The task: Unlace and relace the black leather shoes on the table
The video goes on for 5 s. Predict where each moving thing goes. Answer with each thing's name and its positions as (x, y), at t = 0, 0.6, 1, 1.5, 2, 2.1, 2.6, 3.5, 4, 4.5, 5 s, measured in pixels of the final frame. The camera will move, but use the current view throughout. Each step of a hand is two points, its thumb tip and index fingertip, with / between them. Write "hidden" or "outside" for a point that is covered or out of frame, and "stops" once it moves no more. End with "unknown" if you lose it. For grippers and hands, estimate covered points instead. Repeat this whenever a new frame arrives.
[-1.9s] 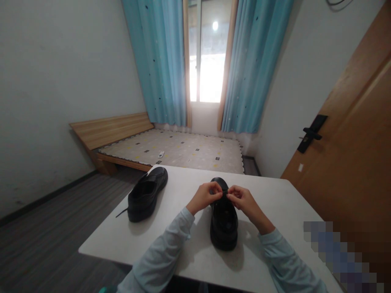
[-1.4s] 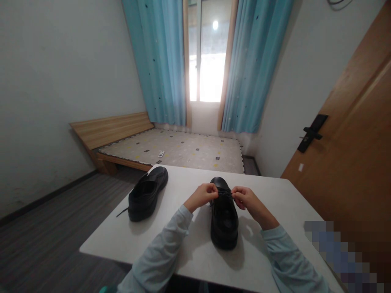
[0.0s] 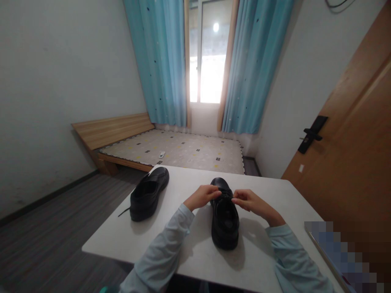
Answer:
left hand: (221, 193)/(214, 199) (222, 196)/(215, 203) (220, 198)/(213, 203) (221, 194)/(216, 194) (223, 197)/(221, 194) (223, 198)/(221, 195) (224, 197)/(222, 196) (221, 192)/(222, 188) (215, 186)/(216, 186) (210, 186)/(211, 186) (211, 188)/(211, 188)
right hand: (231, 200)/(237, 204) (235, 202)/(240, 206) (236, 204)/(241, 208) (233, 203)/(239, 206) (228, 203)/(230, 198) (228, 203)/(230, 199) (228, 202)/(229, 199) (228, 200)/(231, 201) (235, 194)/(235, 197) (229, 212)/(226, 202) (223, 228)/(215, 221)

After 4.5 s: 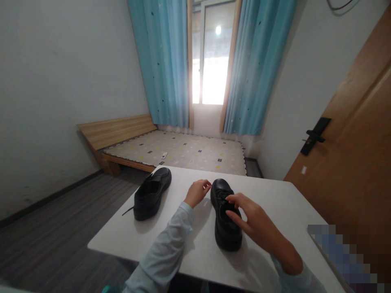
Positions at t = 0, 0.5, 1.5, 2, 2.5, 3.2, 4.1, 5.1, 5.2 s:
black leather shoe: (226, 217) (226, 210) (246, 193) (265, 194) (277, 194) (277, 193) (286, 199) stops
black shoelace: (224, 196) (224, 196) (250, 186) (270, 186) (282, 186) (283, 186) (290, 188) stops
left hand: (211, 186)/(211, 187) (212, 189)/(212, 189) (209, 189)/(210, 191) (208, 190)/(209, 192) (208, 191)/(209, 193) (208, 191)/(209, 193) (205, 191)/(205, 189) (156, 199)/(159, 192) (157, 198)/(161, 191)
right hand: (228, 212)/(226, 202) (223, 228)/(215, 220) (245, 204)/(240, 195) (264, 200)/(261, 189) (278, 200)/(274, 190) (275, 202)/(271, 191) (217, 213)/(210, 211) (222, 211)/(216, 209) (222, 211)/(216, 209)

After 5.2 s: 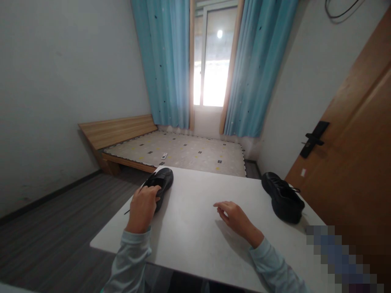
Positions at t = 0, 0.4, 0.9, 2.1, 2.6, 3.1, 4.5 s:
black leather shoe: (158, 188) (181, 180) (220, 195) (220, 207) stops
gray insole: hidden (147, 195) (147, 195) (147, 195) (149, 191) (177, 179) (198, 205)
black shoelace: (126, 212) (126, 212) (126, 212) (126, 212) (126, 212) (126, 212) (134, 195)
left hand: (156, 196)/(160, 189) (183, 195)/(187, 188) (227, 215)/(231, 212) (184, 204)/(184, 196) (142, 212)/(147, 202) (169, 197)/(173, 187) (164, 199)/(164, 193)
right hand: (220, 209)/(213, 207) (224, 202)/(219, 196) (235, 190)/(234, 184) (231, 198)/(231, 186) (231, 198)/(231, 186) (231, 198)/(231, 186) (236, 199)/(233, 186)

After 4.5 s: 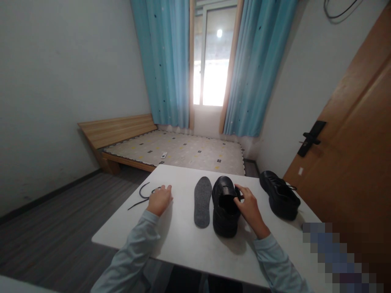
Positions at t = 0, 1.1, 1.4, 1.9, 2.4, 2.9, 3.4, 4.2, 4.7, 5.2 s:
gray insole: (202, 202) (202, 202) (202, 202) (202, 202) (201, 202) (203, 199) (222, 201) (211, 207) (207, 224) (218, 219)
black shoelace: (147, 193) (198, 190) (195, 194) (197, 196) (197, 195) (196, 194) (201, 198) hidden hidden (189, 196)
left hand: (170, 197)/(169, 191) (194, 188)/(195, 183) (188, 194)/(191, 190) (195, 200)/(191, 189) (194, 197)/(194, 192) (193, 200)/(194, 196) (201, 190)/(201, 190) (200, 194)/(193, 176) (203, 190)/(205, 187) (217, 183)/(220, 182)
right hand: (237, 197)/(234, 185) (234, 196)/(232, 185) (234, 195)/(230, 187) (207, 217)/(202, 212) (199, 223)/(199, 224) (209, 211)/(202, 208) (232, 229)/(222, 214) (228, 216)/(223, 208) (230, 194)/(227, 192) (226, 192)/(224, 196)

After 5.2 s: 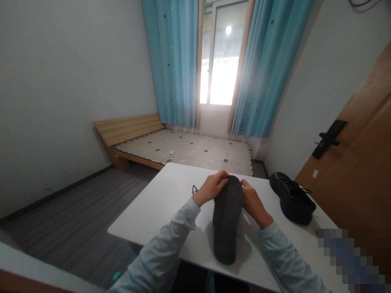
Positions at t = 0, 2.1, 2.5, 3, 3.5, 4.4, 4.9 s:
gray insole: (227, 218) hidden (234, 210) (233, 209) hidden hidden hidden
right hand: (236, 191)/(234, 194) (234, 188)/(230, 187) stops

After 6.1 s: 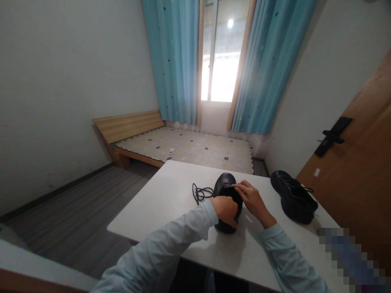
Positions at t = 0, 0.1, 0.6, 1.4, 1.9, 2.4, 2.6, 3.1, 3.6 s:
black shoelace: (201, 193) (201, 193) (201, 193) (197, 191) (195, 188) (191, 189) stops
left hand: (239, 227)/(230, 213) (239, 228)/(231, 213) (245, 216)/(234, 215) (215, 190)/(218, 189) (213, 199)/(215, 190) (209, 186)/(209, 186) (211, 178)/(212, 176) (218, 179)/(220, 178) (215, 179)/(217, 180)
right hand: (236, 187)/(231, 187) (236, 187)/(231, 186) (237, 188)/(232, 187) (236, 187)/(232, 186) (234, 189)/(230, 185) (231, 193)/(227, 191) (230, 190)/(227, 187) (227, 183)/(227, 179) (224, 180)/(226, 181)

